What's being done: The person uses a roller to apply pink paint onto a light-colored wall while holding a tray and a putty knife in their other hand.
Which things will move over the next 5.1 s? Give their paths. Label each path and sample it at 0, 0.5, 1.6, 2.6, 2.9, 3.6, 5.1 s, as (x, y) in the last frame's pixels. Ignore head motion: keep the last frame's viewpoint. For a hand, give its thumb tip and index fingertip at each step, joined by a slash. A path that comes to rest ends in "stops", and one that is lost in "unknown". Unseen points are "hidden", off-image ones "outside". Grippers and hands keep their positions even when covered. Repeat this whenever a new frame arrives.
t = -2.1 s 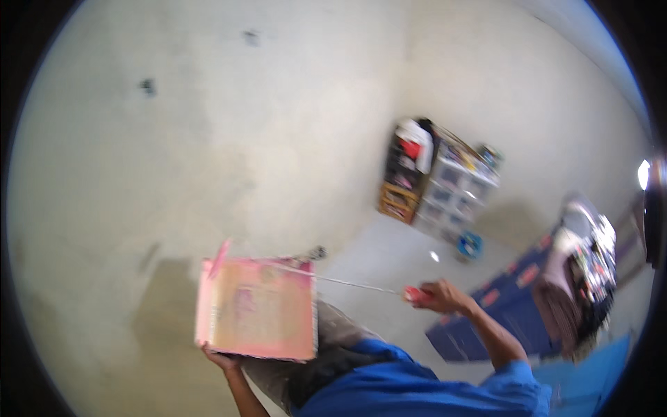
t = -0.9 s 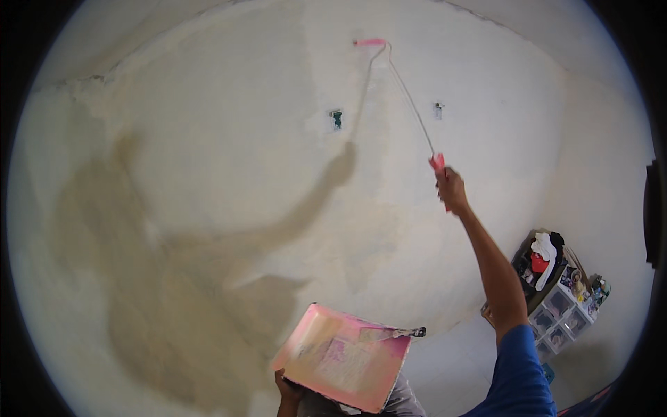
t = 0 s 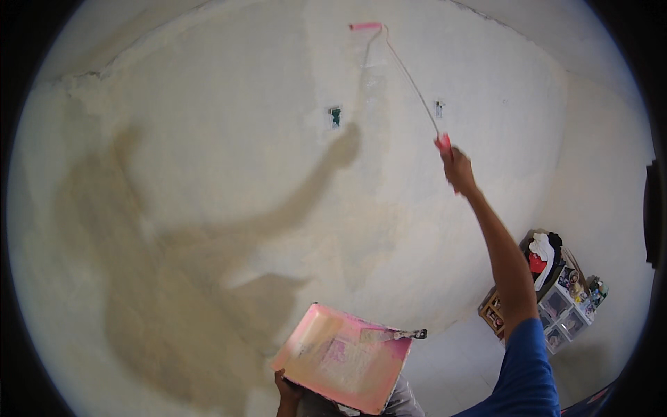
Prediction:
long-handled pink paint roller: (419, 92) (412, 138) (411, 345) (430, 375) (430, 377) (432, 325) (406, 84)
left hand: (280, 370)/(294, 361) (280, 370)/(295, 362) (282, 354)/(292, 349) (279, 357)/(291, 351) (281, 356)/(291, 349) (280, 357)/(292, 349) (279, 361)/(293, 354)
right hand: (442, 147)/(445, 155) (431, 207)/(434, 208) (485, 371)/(487, 366) (517, 383)/(516, 373) (511, 389)/(514, 383) (484, 376)/(494, 375) (432, 144)/(437, 148)

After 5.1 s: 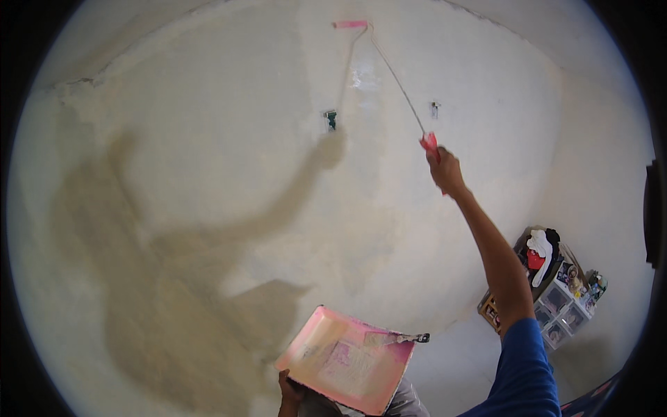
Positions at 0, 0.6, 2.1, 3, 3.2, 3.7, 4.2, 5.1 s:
long-handled pink paint roller: (403, 92) (427, 188) (410, 165) (391, 184) (388, 157) (371, 65) (394, 190) (388, 198)
right hand: (431, 152)/(435, 156) (442, 256)/(445, 252) (431, 229)/(438, 219) (406, 247)/(414, 239) (405, 223)/(413, 216) (392, 127)/(400, 129) (410, 256)/(417, 249) (400, 265)/(406, 259)

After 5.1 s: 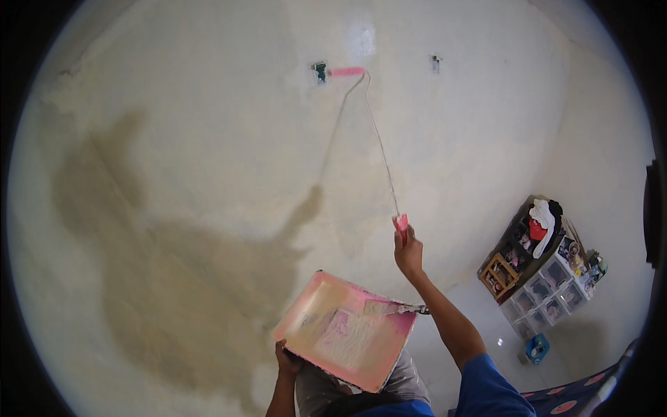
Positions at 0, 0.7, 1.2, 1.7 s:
long-handled pink paint roller: (385, 158) (389, 200) (392, 187) (412, 202)
right hand: (398, 232)/(406, 225) (408, 268)/(415, 259) (412, 258)/(421, 247) (431, 270)/(436, 264)

